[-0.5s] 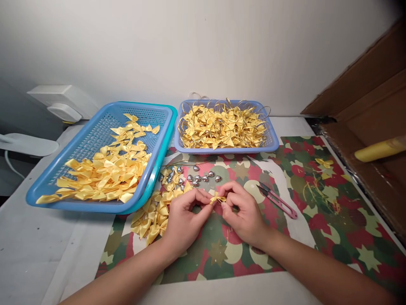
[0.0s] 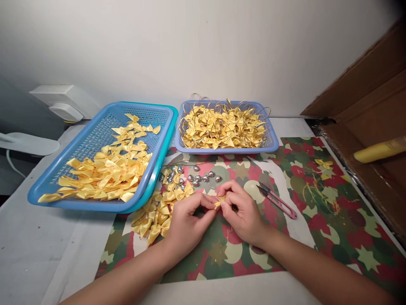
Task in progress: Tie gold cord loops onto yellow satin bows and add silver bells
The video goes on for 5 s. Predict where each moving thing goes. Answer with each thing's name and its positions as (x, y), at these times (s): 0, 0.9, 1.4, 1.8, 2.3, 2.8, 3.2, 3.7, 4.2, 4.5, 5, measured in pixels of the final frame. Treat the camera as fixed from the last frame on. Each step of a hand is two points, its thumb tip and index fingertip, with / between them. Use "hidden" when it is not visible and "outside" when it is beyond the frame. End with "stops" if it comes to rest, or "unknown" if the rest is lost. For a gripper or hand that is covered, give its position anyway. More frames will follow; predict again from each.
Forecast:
left hand: (216, 208)/(213, 215) (212, 205)/(209, 211) (211, 204)/(212, 209) (212, 200)/(209, 205) (212, 202)/(211, 208) (211, 204)/(210, 209) (209, 206)/(211, 211) (212, 207)/(214, 212) (214, 210)/(216, 217) (210, 205)/(213, 209) (213, 209)/(220, 211)
right hand: (224, 203)/(233, 215) (213, 216)/(222, 199) (222, 205)/(223, 214) (226, 207)/(230, 219) (226, 208)/(233, 218) (225, 208)/(232, 218) (225, 207)/(231, 219) (226, 206)/(229, 219) (226, 208)/(227, 219) (223, 205)/(223, 214) (221, 203)/(220, 213)

